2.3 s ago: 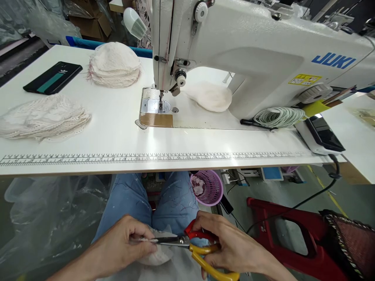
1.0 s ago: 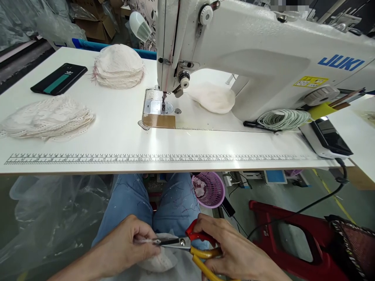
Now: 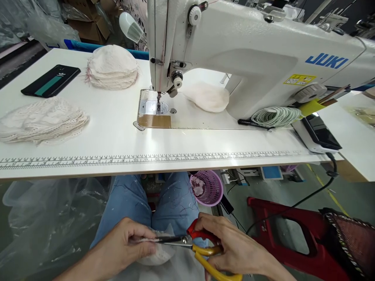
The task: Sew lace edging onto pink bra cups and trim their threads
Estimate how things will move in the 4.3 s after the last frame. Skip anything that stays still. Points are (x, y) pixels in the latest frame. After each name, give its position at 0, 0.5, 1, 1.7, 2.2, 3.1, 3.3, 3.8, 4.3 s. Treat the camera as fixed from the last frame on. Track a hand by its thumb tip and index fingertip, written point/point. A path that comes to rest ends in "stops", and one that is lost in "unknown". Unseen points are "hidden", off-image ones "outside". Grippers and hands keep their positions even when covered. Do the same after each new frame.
red and yellow handled scissors: (194, 244) (194, 246) (198, 234) (216, 140) (216, 137) stops
pale pink lace bra cup: (158, 250) (158, 249) (157, 252) (151, 242) (150, 240) (146, 252) (149, 256) (149, 251) (155, 253)
left hand: (159, 246)/(158, 253) (156, 248)/(157, 252) (159, 249)/(162, 250) (155, 232)/(159, 233) (150, 235)/(150, 240) unknown
right hand: (208, 266)/(194, 236) (210, 264)/(194, 238) (207, 251)/(197, 230) (222, 144)/(223, 138) (158, 255)/(166, 245) (158, 259)/(153, 254) (159, 259)/(153, 254) (169, 257)/(165, 248) (170, 242)/(163, 246)

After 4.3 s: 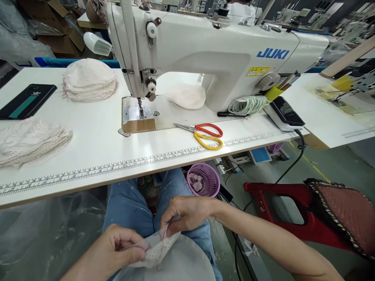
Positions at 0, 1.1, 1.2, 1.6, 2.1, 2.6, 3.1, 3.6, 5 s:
pale pink lace bra cup: (155, 249) (152, 249) (153, 249) (153, 247) (149, 243) (148, 245) (121, 203) (139, 224) (135, 246)
left hand: (149, 251)/(148, 257) (149, 264)/(149, 261) (148, 264)/(148, 264) (147, 259)/(147, 263) (140, 257)/(146, 257) (137, 264)/(143, 260) (125, 203)/(124, 206) (130, 231)/(126, 231) (134, 249)/(132, 260)
right hand: (168, 236)/(162, 242) (167, 246)/(163, 246) (168, 245)/(164, 245) (168, 241)/(164, 241) (166, 236)/(162, 236) (164, 234)/(162, 233) (115, 245)/(117, 215) (138, 218)/(141, 215) (138, 262)/(150, 241)

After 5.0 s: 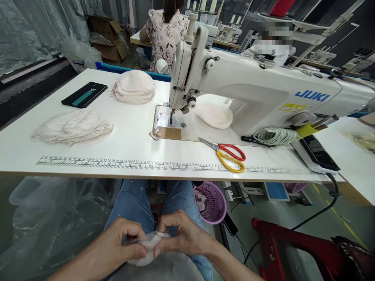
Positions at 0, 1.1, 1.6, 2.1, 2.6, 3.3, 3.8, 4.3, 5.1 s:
pale pink lace bra cup: (148, 247) (151, 249) (152, 249) (153, 252) (145, 254) (113, 94) (138, 86) (134, 84) (134, 84)
pale pink lace bra cup: (73, 123) (73, 123) (73, 123) (73, 123) (73, 123) (73, 123) (73, 123) (84, 126) (82, 126)
left hand: (145, 249)/(141, 259) (147, 259)/(146, 260) (146, 253)/(145, 260) (142, 256)/(145, 262) (138, 252)/(141, 259) (92, 103)/(102, 104) (132, 84)/(131, 80) (81, 117)/(87, 121) (76, 119)/(84, 125)
right hand: (154, 262)/(161, 246) (158, 253)/(163, 239) (163, 249)/(160, 238) (161, 247)/(159, 240) (160, 239)/(161, 236) (128, 69)/(132, 77) (149, 74)/(153, 74) (100, 122)/(95, 123) (97, 116)/(86, 118)

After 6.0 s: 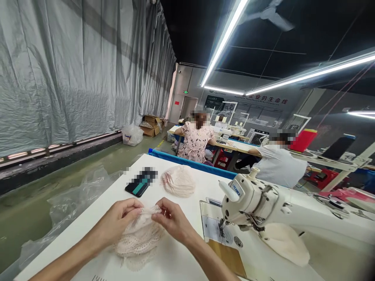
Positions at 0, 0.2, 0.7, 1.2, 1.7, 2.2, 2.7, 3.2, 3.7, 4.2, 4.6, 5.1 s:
pale pink lace bra cup: (145, 222) (148, 234) outside outside outside hidden hidden hidden hidden hidden hidden hidden
left hand: (145, 207)/(145, 216) (149, 226)/(148, 221) outside outside outside unknown
right hand: (153, 216)/(157, 214) (156, 234)/(160, 223) outside outside outside unknown

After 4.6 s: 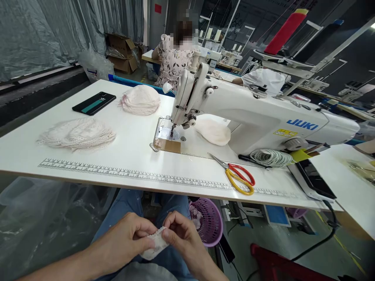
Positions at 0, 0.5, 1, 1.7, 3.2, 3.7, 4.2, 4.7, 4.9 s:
red and yellow handled scissors: (231, 170) (231, 170) (231, 170) (231, 170) (183, 260) (184, 260) (183, 259) (182, 258) (180, 257)
pale pink lace bra cup: (154, 244) (153, 241) (152, 247) (155, 259) (149, 253) (150, 254) (150, 253) (150, 253) (151, 256)
left hand: (154, 243)/(156, 254) (159, 244)/(162, 224) (161, 239)/(154, 255) (164, 244)/(161, 260) (158, 239)/(156, 258) (158, 239)/(156, 257) (159, 239)/(151, 261) (159, 240)/(146, 265) (159, 243)/(148, 265)
right hand: (163, 231)/(166, 232) (155, 232)/(160, 237) (156, 245)/(161, 245) (238, 186)/(234, 184) outside/(186, 253) outside/(189, 259) (189, 280)/(186, 256) (189, 277)/(183, 252) outside/(182, 254)

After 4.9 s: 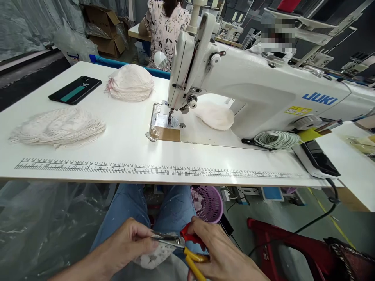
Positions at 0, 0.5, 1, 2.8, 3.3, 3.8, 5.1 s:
red and yellow handled scissors: (186, 246) (197, 237) (188, 250) (242, 149) stops
pale pink lace bra cup: (156, 251) (158, 250) (157, 255) (184, 190) (147, 181) (146, 143) hidden
pale pink lace bra cup: hidden hidden hidden hidden (222, 181) (181, 151) hidden
left hand: (164, 238)/(154, 259) (167, 237)/(167, 255) (167, 243)/(167, 260) (182, 184)/(184, 167) (125, 159)/(140, 157) (145, 152)/(157, 146) (204, 141)/(216, 135)
right hand: (188, 272)/(188, 243) (192, 259)/(198, 236) outside/(190, 244) (186, 192)/(184, 196) (282, 173)/(248, 167) (183, 144)/(181, 146) (222, 114)/(220, 115)

